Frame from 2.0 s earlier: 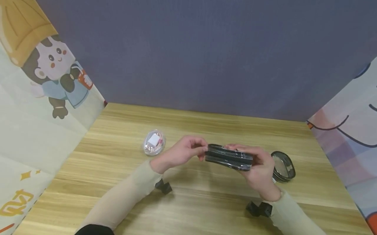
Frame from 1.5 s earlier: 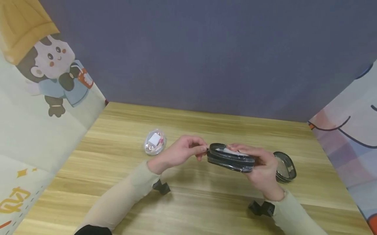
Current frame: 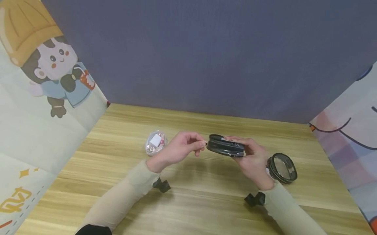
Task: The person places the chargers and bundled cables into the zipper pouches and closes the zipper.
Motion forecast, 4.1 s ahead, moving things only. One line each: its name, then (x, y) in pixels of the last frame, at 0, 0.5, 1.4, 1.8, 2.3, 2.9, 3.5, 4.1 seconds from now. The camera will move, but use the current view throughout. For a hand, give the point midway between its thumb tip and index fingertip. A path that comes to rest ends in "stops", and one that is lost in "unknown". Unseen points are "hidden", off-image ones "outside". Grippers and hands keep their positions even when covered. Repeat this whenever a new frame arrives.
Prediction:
black oval zipper pouch with clear window: (226, 146) (221, 157) (216, 168) (213, 168) (220, 159) (219, 155) (219, 158) (221, 159)
left hand: (207, 147) (202, 152) (197, 161) (196, 160) (202, 153) (204, 156) (207, 156) (208, 159)
right hand: (232, 148) (228, 160) (222, 173) (219, 176) (226, 166) (224, 162) (222, 159) (223, 162)

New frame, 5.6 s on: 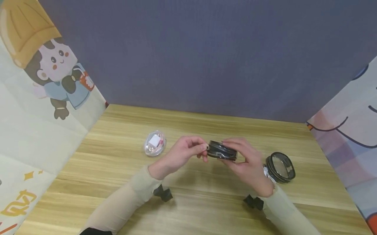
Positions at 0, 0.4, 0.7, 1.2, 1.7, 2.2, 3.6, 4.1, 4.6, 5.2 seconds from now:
right hand: (225, 152) (230, 155) (229, 155) (228, 151) (232, 151) (237, 152) (232, 148) (234, 149) stops

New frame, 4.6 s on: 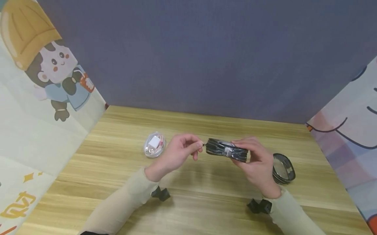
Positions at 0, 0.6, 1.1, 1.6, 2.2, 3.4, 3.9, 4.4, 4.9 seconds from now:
black oval zipper pouch with clear window: (226, 150) (224, 148) (224, 148) (224, 148) (221, 146) (210, 146) stops
left hand: (205, 147) (205, 148) (208, 152) (208, 151) (202, 145) (198, 141) (199, 142) (199, 140) (196, 143)
right hand: (235, 153) (233, 151) (231, 151) (231, 150) (227, 146) (217, 141) (216, 140) (217, 140) (222, 138)

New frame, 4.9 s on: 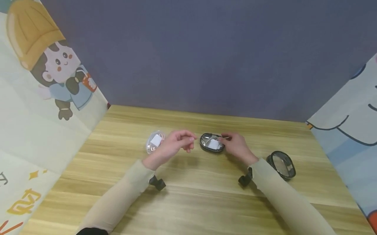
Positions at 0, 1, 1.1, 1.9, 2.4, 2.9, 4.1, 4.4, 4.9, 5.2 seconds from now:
black oval zipper pouch with clear window: (282, 165) (282, 165) (282, 165) (276, 164) (275, 159) (274, 156) stops
bundled white cable: (267, 172) (267, 172) (267, 172) (267, 172) (267, 172) (267, 172) (271, 175) (271, 174) (273, 172) (272, 164)
left hand: (197, 140) (222, 149) (226, 152) (261, 159) (266, 157) (270, 166) (269, 173) (268, 173) (269, 170) (268, 164)
right hand: (223, 136) (276, 150) (280, 153) (280, 161) (280, 153) (281, 150) (285, 152) stops

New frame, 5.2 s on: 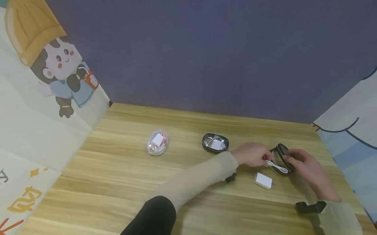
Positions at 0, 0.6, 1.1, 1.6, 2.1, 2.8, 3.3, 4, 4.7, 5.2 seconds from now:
bundled white cable: (277, 166) (277, 157) (275, 154) (278, 158) (279, 161) (287, 163) stops
left hand: (272, 166) (274, 158) (275, 153) (278, 158) (277, 156) (275, 158) (277, 185) (266, 195) (270, 189) (269, 188)
right hand: (290, 154) (290, 153) (290, 152) (289, 153) (289, 154) (284, 159) stops

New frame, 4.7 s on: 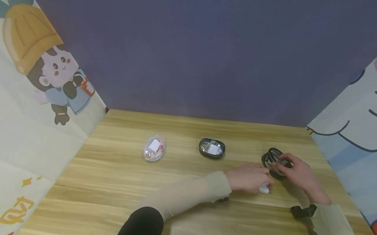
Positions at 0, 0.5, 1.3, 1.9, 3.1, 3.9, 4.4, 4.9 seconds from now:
white USB charger: (264, 189) (262, 188) (266, 174) (266, 162) (271, 168) stops
left hand: (267, 193) (266, 192) (269, 177) (271, 166) (272, 170) (274, 171) (271, 171) (260, 165)

